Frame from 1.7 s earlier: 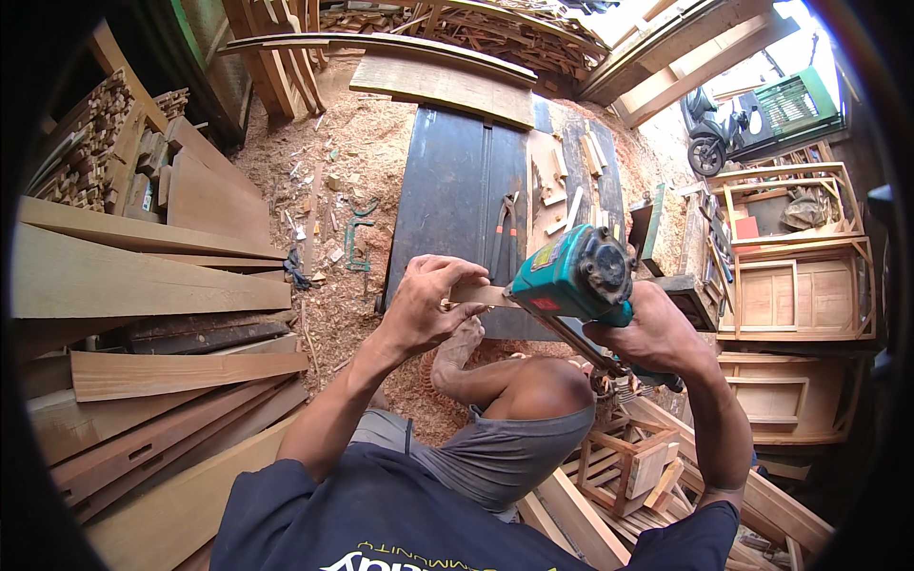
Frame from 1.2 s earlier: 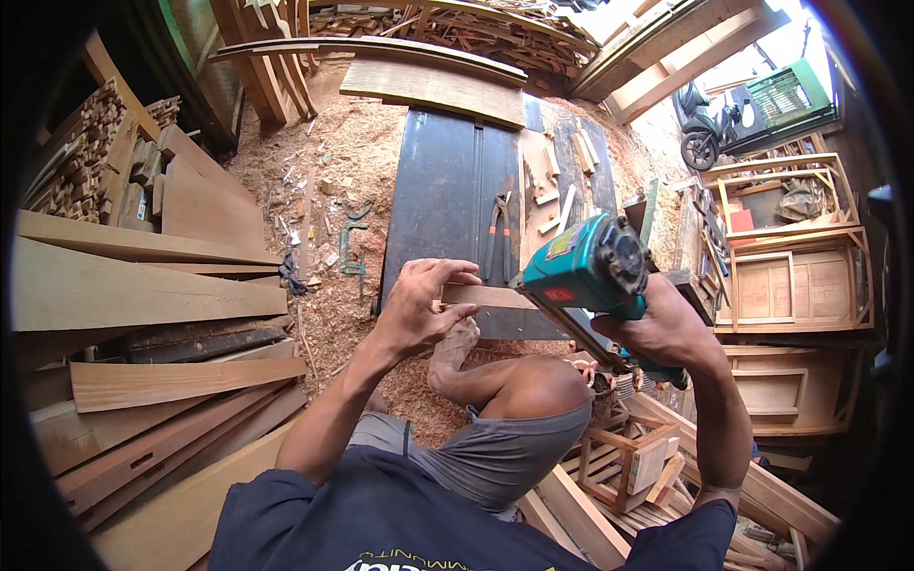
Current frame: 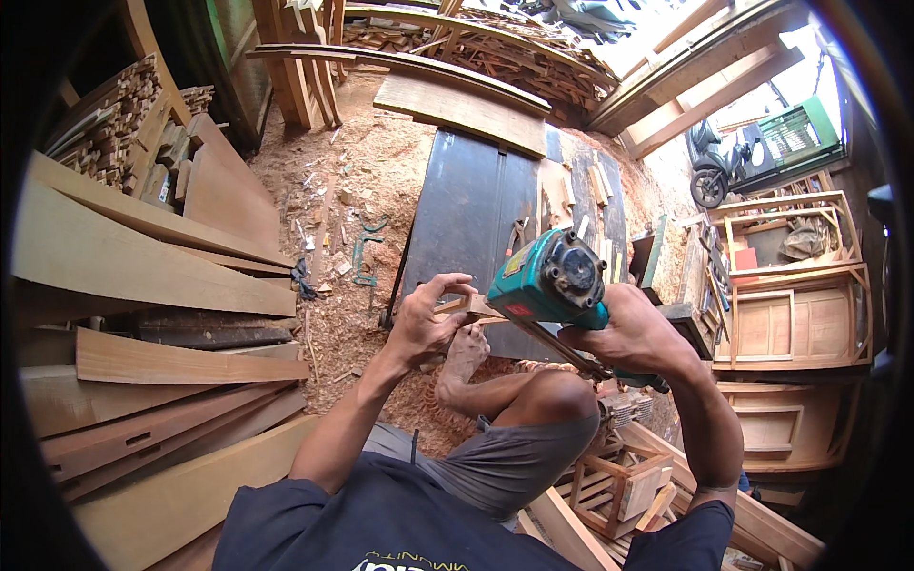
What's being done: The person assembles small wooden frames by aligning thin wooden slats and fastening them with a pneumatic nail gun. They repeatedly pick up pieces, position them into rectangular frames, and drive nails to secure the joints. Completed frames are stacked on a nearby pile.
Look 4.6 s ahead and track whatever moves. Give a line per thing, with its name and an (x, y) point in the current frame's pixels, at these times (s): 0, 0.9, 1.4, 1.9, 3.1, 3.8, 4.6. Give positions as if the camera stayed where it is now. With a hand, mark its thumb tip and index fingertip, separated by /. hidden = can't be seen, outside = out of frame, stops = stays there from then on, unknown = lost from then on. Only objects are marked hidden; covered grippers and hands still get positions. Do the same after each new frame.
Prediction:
teal pneumatic nail gun: (557, 288) (608, 289) (632, 310) (624, 309) (646, 361) (569, 354) (553, 321)
small slatted wooden frame: (473, 307) (497, 310) (510, 312) (510, 311) (536, 309) (405, 219) (395, 224)
left hand: (471, 317)/(465, 275) (472, 320)/(467, 285) (486, 321)/(491, 291) (490, 322)/(490, 294) (521, 306)/(531, 291) (335, 244)/(342, 238) (400, 287)/(406, 291)
right hand: (569, 335)/(565, 314) (607, 337)/(603, 310) (629, 351)/(632, 343) (623, 350)/(626, 341) (626, 385)/(637, 378) (539, 391)/(549, 382) (548, 339)/(555, 331)

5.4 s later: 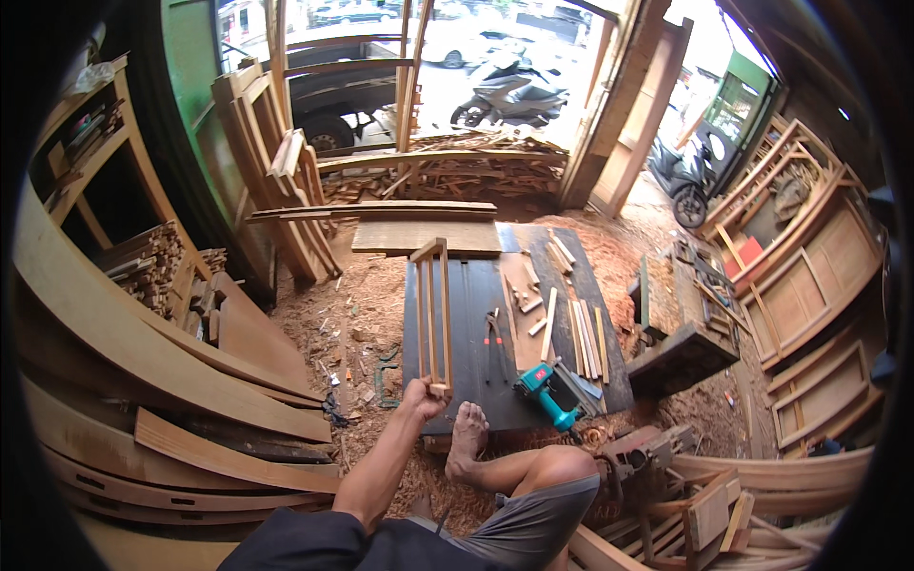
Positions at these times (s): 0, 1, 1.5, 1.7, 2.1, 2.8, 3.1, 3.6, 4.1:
small slatted wooden frame: (433, 317) (650, 485) outside outside hidden hidden hidden hidden hidden
left hand: (430, 373)/(439, 373) (594, 511)/(595, 496) outside outside outside unknown
right hand: (544, 487)/(550, 479) outside unknown

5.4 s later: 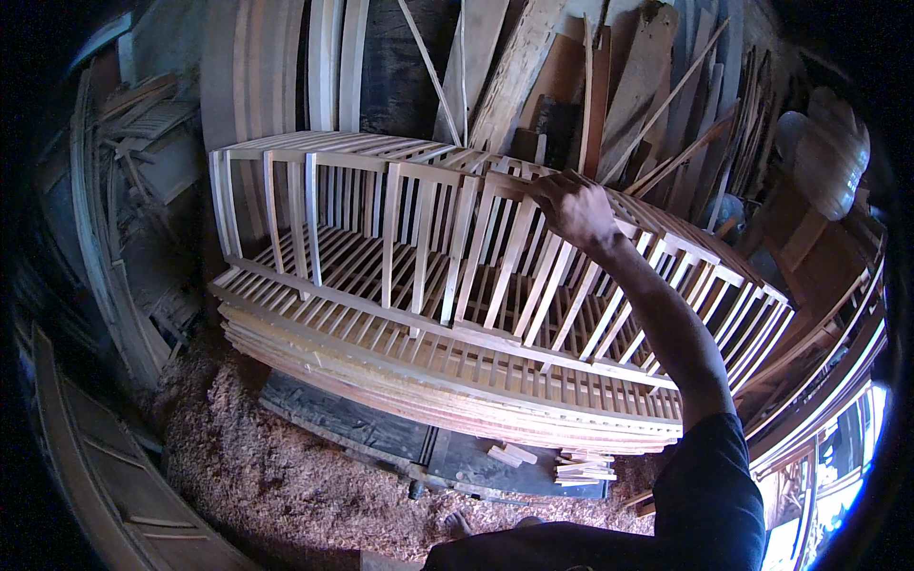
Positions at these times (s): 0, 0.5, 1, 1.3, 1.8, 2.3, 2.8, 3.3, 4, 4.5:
small slatted wooden frame: (508, 263) (510, 263) (510, 263) (511, 262) (509, 262) (517, 266) (629, 303) (629, 303) hidden hidden
left hand: (427, 503)/(428, 500) (429, 506)/(430, 502) (405, 380)/(402, 371) (506, 194)/(525, 159) (497, 189)/(518, 174) (502, 191)/(519, 164) (588, 505)/(594, 489) (568, 538)/(562, 538) (640, 525)/(637, 523) (678, 503)/(675, 503)
right hand: (540, 201)/(540, 186) (597, 241)/(608, 208) (534, 506)/(536, 500) (546, 522)/(549, 518) (555, 538)/(558, 537) (559, 537)/(560, 537) (583, 519)/(582, 520) (636, 559)/(632, 562) outside outside

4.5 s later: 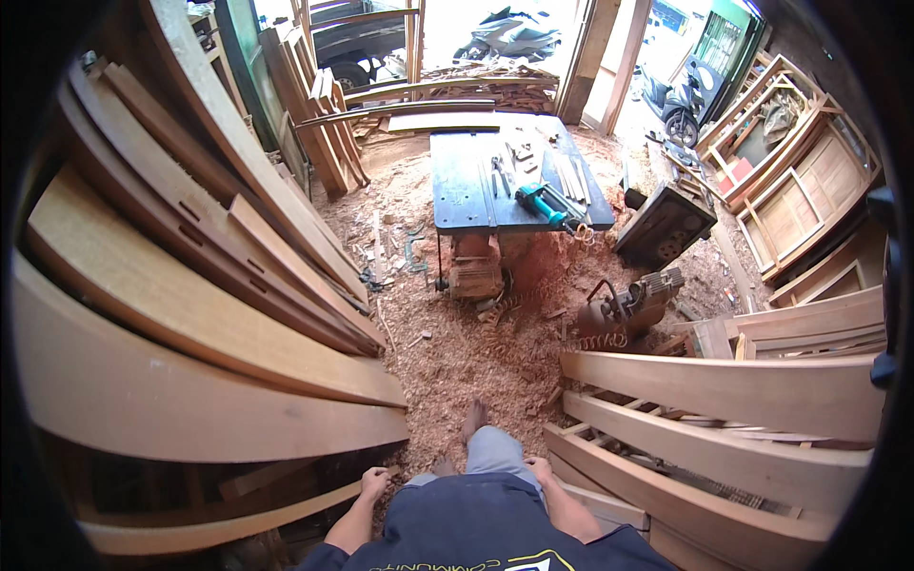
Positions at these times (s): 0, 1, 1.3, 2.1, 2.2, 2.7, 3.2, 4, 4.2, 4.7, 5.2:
pair of thin wooden slats: (567, 177) (567, 177) (567, 177) (567, 177) (567, 177) (567, 177) (567, 177) (550, 164) (503, 140) (454, 185) (451, 201)
long thin wooden slat: hidden (575, 181) (575, 181) (575, 181) (575, 181) (575, 181) (575, 181) (553, 157) (508, 130) (461, 172) (461, 186)
left hand: (387, 473)/(388, 470) (390, 305)/(387, 309) (369, 241)/(370, 243) (420, 216)/(421, 217) (442, 213)/(444, 213) (448, 219)/(447, 221) (479, 50)/(474, 37) (510, 141)/(508, 142) (513, 134)/(510, 141) (466, 172)/(461, 174) (461, 190)/(456, 192)
right hand: (520, 465)/(521, 463) (474, 236)/(474, 235) (453, 218)/(452, 209) (470, 220)/(472, 221) (474, 226)/(477, 227) (500, 202)/(499, 205) (567, 191)/(579, 186) (549, 164)/(552, 169) (510, 145)/(505, 148) (528, 149)/(529, 151) (556, 139)/(560, 140)

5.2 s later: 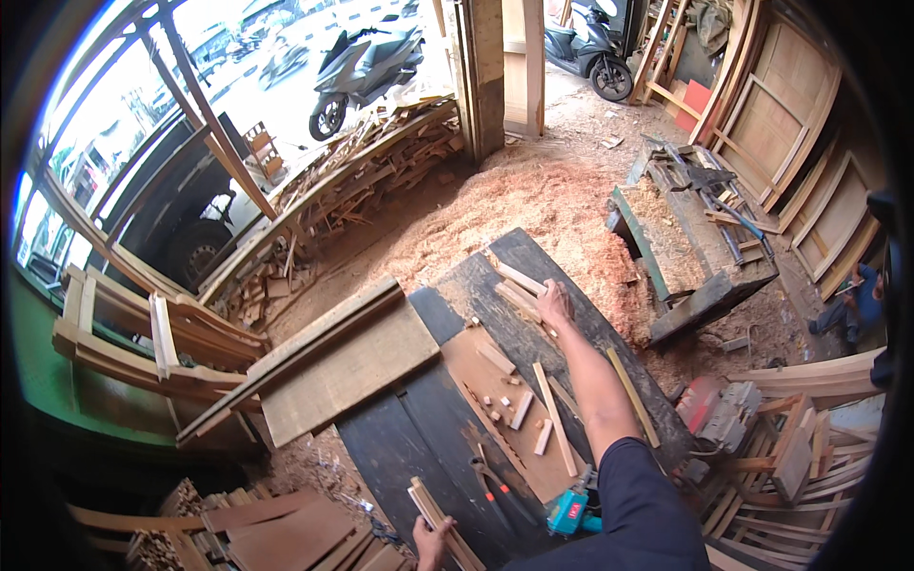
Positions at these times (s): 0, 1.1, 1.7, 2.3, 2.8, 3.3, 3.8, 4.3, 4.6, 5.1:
teal pneumatic nail gun: (574, 511) (574, 511) (574, 511) (574, 511) (574, 511) (574, 511) (574, 511) (574, 511) (593, 490) (590, 495)
long thin wooden slat: (447, 524) (430, 541) outside outside outside outside outside stops
short wooden rail: (521, 280) (471, 548) outside outside outside outside outside outside outside outside
left hand: (448, 517)/(441, 515) (455, 547)/(448, 534) outside outside outside outside outside outside outside outside
right hand: (543, 292)/(545, 283) (507, 556)/(499, 538) outside outside outside outside outside (616, 524)/(632, 497) (621, 512)/(632, 484) (607, 509)/(605, 478)

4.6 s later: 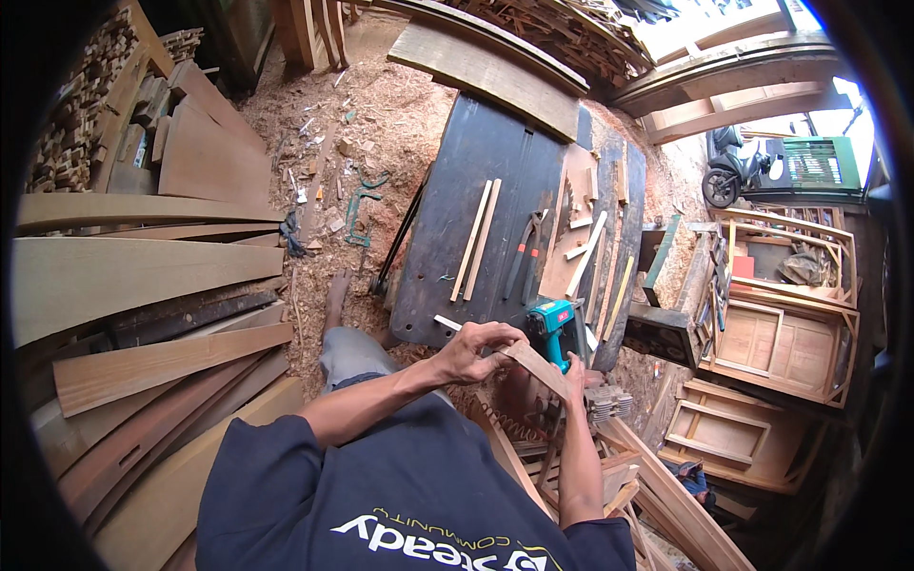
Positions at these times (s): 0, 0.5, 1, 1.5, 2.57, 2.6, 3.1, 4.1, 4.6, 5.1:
teal pneumatic nail gun: (554, 327) (560, 324) (630, 385) (650, 450) (593, 419) (593, 419) (590, 417) (655, 431) (632, 420) (573, 371)
long thin wooden slat: (456, 327) (457, 327) (459, 329) (464, 331) (462, 330) (463, 330) (463, 332) (504, 312) (447, 322) (441, 312)
short wooden rail: (537, 367) (538, 372) (536, 384) (537, 385) (527, 372) (527, 372) (523, 373) (555, 325) (521, 270) (514, 262)
left hand: (515, 357)/(523, 341) (511, 362)/(524, 346) (511, 375)/(523, 359) (514, 375)/(528, 362) (514, 377)/(530, 361) (515, 377)/(530, 361) (514, 379)/(530, 363) (521, 318)/(524, 300) (490, 253)/(493, 242) (483, 242)/(483, 242)
right hand: (552, 365)/(571, 351) (553, 349)/(574, 324) (617, 397)/(623, 395) (613, 495)/(646, 462) (572, 459)/(587, 430) (571, 459)/(587, 430) (569, 455)/(585, 425) (619, 467)/(648, 437) (605, 443)/(618, 426) (561, 388)/(571, 386)

